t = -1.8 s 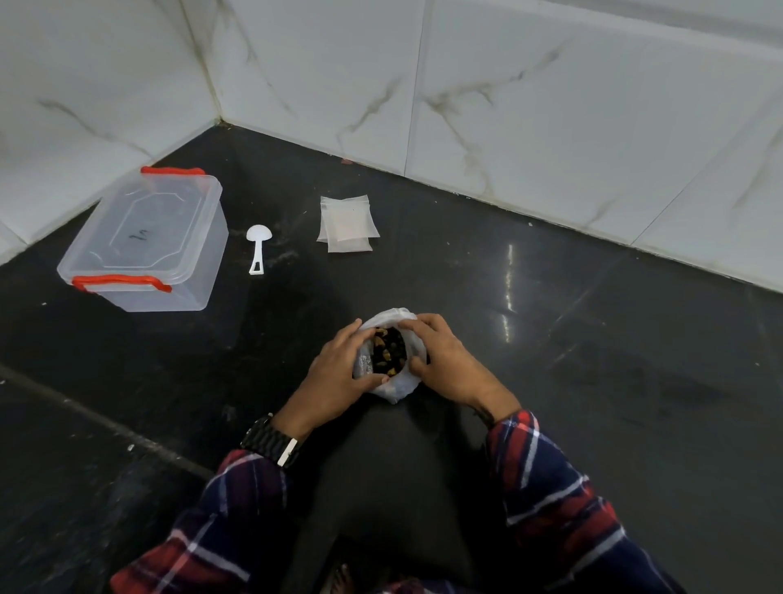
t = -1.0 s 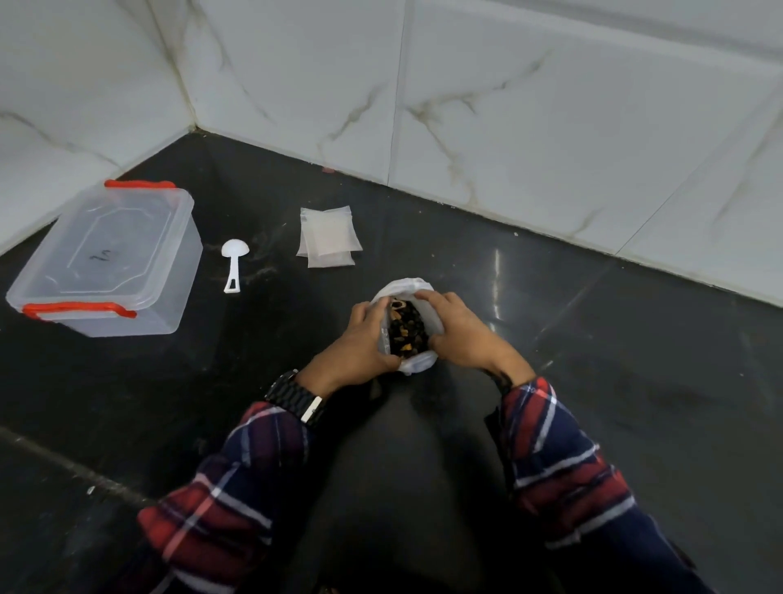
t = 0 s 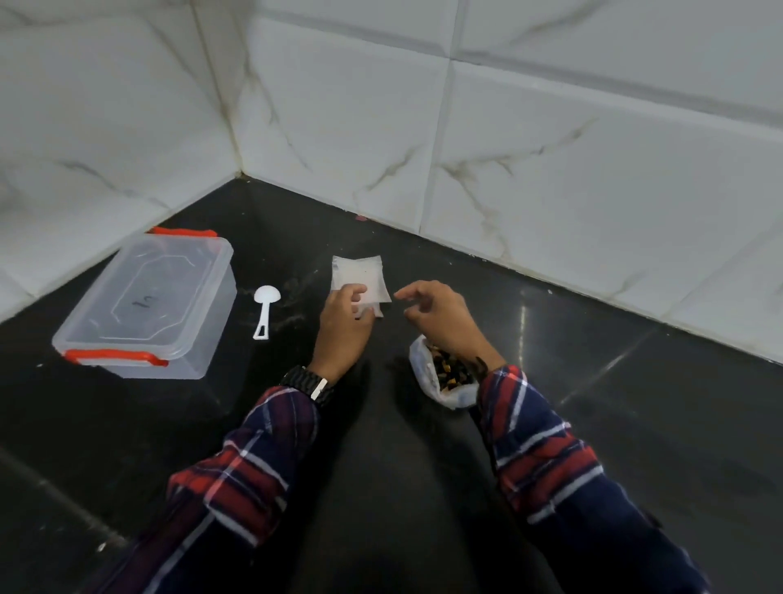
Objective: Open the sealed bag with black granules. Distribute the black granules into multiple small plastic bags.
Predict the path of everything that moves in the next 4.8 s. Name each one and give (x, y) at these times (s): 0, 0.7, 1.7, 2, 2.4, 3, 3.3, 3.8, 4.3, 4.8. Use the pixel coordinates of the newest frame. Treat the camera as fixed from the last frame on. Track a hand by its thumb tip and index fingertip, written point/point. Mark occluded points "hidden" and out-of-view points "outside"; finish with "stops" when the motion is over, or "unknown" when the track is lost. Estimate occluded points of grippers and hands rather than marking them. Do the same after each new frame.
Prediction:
small clear zip bag: (361, 280) (359, 278) (360, 388) (355, 404) (323, 385) (326, 372) (320, 369) (312, 360) (309, 364) (258, 363)
left hand: (369, 306)/(366, 287) (352, 287)/(344, 289) (348, 378)/(348, 386) (334, 390)/(321, 368) (317, 382)/(320, 377) (311, 379)/(327, 376) (313, 381)/(330, 379) (309, 373)/(326, 374) (340, 398)/(300, 313) (294, 359)/(267, 336)
right hand: (410, 310)/(394, 297) (384, 290)/(378, 295) (371, 359)/(371, 361) (365, 377)/(367, 386) (335, 380)/(333, 383) (325, 378)/(323, 378) (318, 381)/(324, 387) (316, 377)/(320, 383) (333, 352)/(309, 352) (259, 335)/(259, 340)

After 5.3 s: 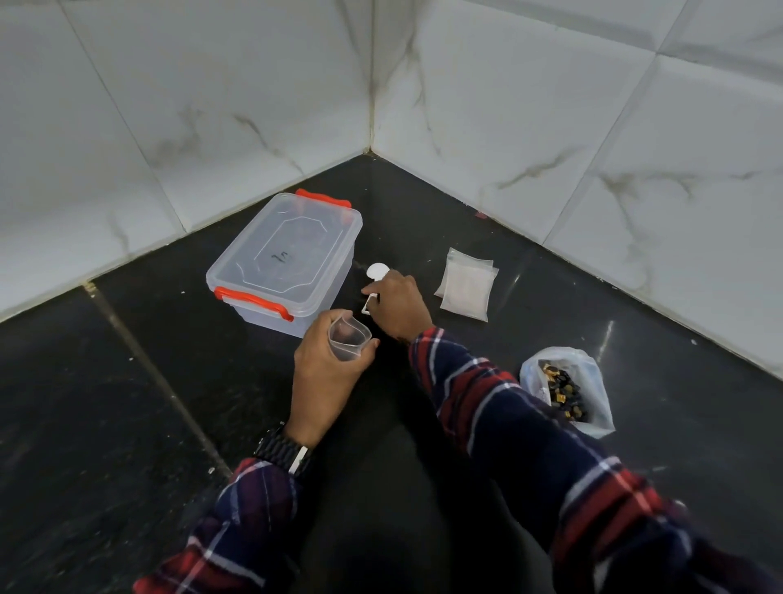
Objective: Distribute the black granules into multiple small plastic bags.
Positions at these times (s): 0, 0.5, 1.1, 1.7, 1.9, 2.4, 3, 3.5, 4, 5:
white plastic measuring scoop: (374, 283) (446, 320) (601, 377) (575, 382) (582, 384) (575, 382) (581, 393) (584, 390) (584, 393) (581, 376)
small clear zip bag: (349, 337) (408, 353) (520, 383) (534, 376) (527, 374) (520, 374) (516, 367) (514, 365) (509, 360) (522, 375)
left hand: (375, 341)/(349, 308) (436, 367)/(418, 332) (554, 407)/(523, 367) (550, 394)/(531, 364) (548, 388)/(530, 362) (538, 387)/(521, 361) (541, 380)/(523, 354) (543, 379)/(520, 352) (539, 372)/(516, 347) (553, 391)/(528, 360)
right hand: (374, 295)/(366, 291) (452, 337)/(448, 322) (604, 381)/(607, 374) (576, 396)/(574, 375) (584, 386)/(578, 377) (576, 399)/(571, 371) (575, 385)/(568, 392) (598, 378)/(587, 398) (596, 383)/(581, 399) (583, 378)/(575, 367)

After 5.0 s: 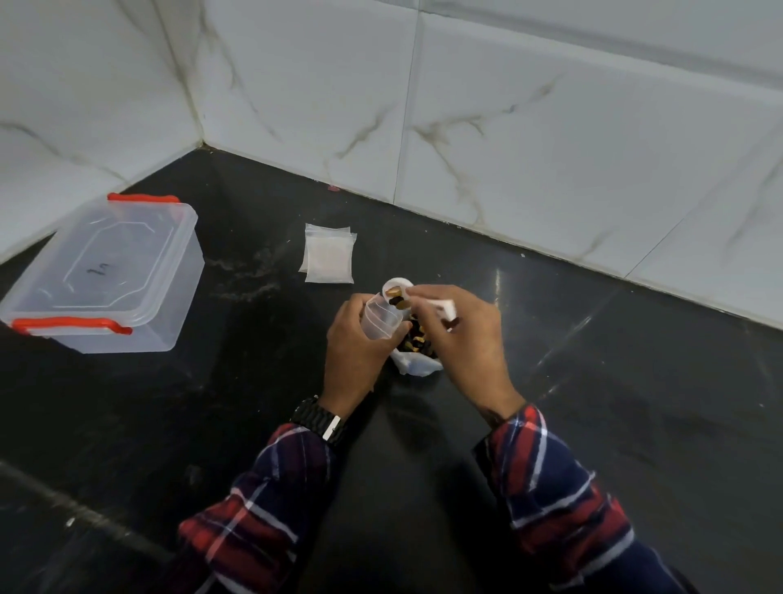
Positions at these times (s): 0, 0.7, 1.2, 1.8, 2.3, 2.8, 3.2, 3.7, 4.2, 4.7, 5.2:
white plastic measuring scoop: (415, 299) (396, 311) (447, 307) (452, 323) (457, 325) (460, 323) (476, 321) (469, 294) (448, 312) (471, 325) (464, 333)
small clear zip bag: (382, 317) (377, 316) (390, 317) (402, 319) (405, 321) (412, 322) (417, 321) (427, 318) (425, 319) (417, 321) (418, 322)
left hand: (408, 322)/(384, 302) (408, 320)/(385, 298) (415, 324)/(387, 304) (419, 324)/(400, 309) (424, 329)/(408, 312) (427, 332)/(415, 313) (437, 331)/(420, 311) (450, 328)/(426, 304) (453, 320)/(430, 307) (438, 333)/(416, 314) (432, 331)/(415, 314)
right hand: (416, 299)/(408, 293) (397, 324)/(389, 302) (452, 303)/(441, 297) (452, 330)/(442, 316) (457, 318)/(453, 338) (466, 314)/(459, 338) (487, 312)/(472, 318) (473, 295)/(469, 279) (454, 328)/(444, 298) (476, 327)/(467, 318) (463, 324)/(462, 343)

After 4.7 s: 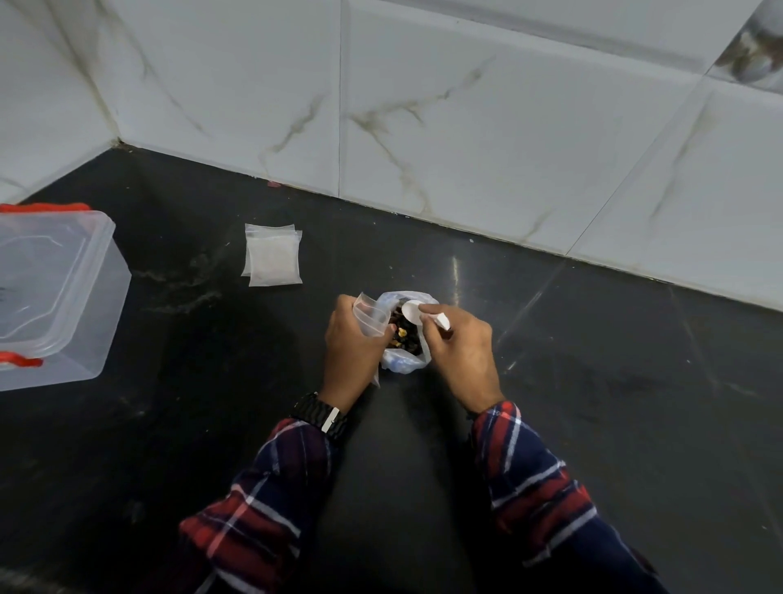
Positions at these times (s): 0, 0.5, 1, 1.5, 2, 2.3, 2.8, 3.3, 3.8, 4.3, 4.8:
white plastic measuring scoop: (423, 316) (418, 324) (420, 323) (424, 318) (436, 308) (402, 300) (400, 303) (416, 322) (417, 327) stops
left hand: (393, 327)/(368, 309) (387, 325)/(368, 309) (386, 323)/(367, 309) (390, 324)/(371, 308) (397, 323)/(376, 304) (408, 314)/(381, 297) (401, 310)/(379, 298) (382, 332)/(363, 311) (383, 328)/(363, 307) stops
right hand: (428, 317)/(419, 309) (416, 316)/(417, 334) (421, 314)/(422, 335) (432, 309)/(427, 330) (446, 299)/(434, 305) (404, 300)/(397, 289) (403, 309)/(394, 288) (416, 321)/(407, 317) (416, 320)/(418, 339) (419, 316)/(421, 334) (419, 315)/(418, 333)

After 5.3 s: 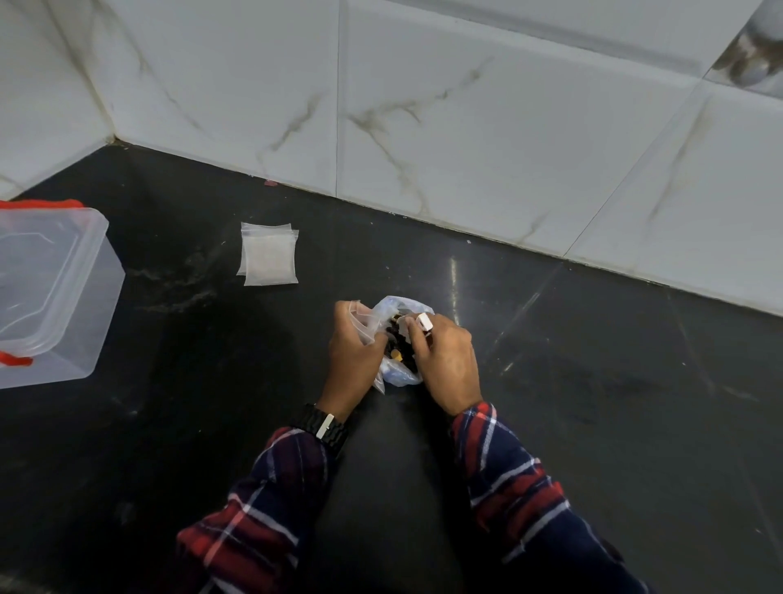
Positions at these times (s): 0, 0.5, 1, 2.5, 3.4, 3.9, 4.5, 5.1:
white plastic measuring scoop: (415, 325) (428, 325) (429, 292) (410, 330) (417, 335) stops
small clear zip bag: (363, 322) (369, 322) (382, 317) (361, 299) (382, 301) (382, 306) (379, 308) (379, 315)
left hand: (386, 328)/(367, 307) (393, 325)/(370, 306) (399, 322)/(378, 293) (361, 298)/(361, 291) (361, 277)/(366, 276) (355, 276)/(360, 275) (354, 283)/(358, 282) (368, 287)/(371, 287)
right hand: (411, 319)/(409, 334) (436, 310)/(423, 334) (433, 283)/(428, 293) (412, 341)/(414, 339) (406, 282)/(409, 285) (408, 285)/(407, 288) (401, 281)/(396, 286) (391, 283)/(387, 294)

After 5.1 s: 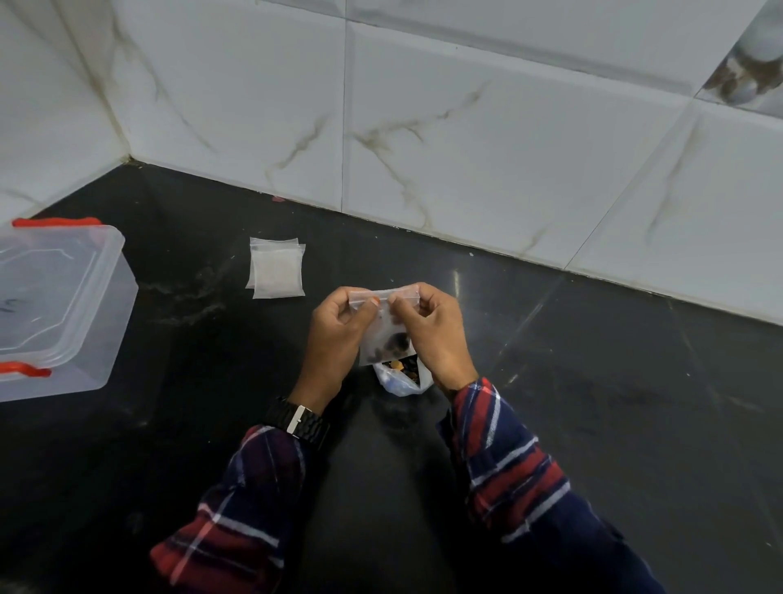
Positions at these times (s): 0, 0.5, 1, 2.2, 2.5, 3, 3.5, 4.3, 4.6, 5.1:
small clear zip bag: (384, 327) (381, 329) (325, 324) (204, 295) (196, 296) stops
small clear zip bag: hidden hidden hidden (271, 269) (271, 269) (283, 276) (277, 300) (291, 327) (307, 335) (307, 322)
left hand: (373, 299)/(376, 299) (371, 301)/(375, 301) (306, 295)/(314, 302) (193, 299)/(183, 288) (237, 277)/(236, 268) (268, 287)/(266, 290) (255, 301)/(268, 300) (296, 339)/(301, 331) (291, 346)/(303, 343) (303, 349)/(313, 348)
right hand: (395, 296)/(391, 306) (382, 298)/(383, 305) (331, 294)/(324, 299) (214, 287)/(210, 287) (290, 270)/(293, 261) (299, 279)/(312, 263) (302, 274)/(303, 262) (301, 343)/(304, 345) (303, 352)/(303, 351) (310, 351)/(309, 352)

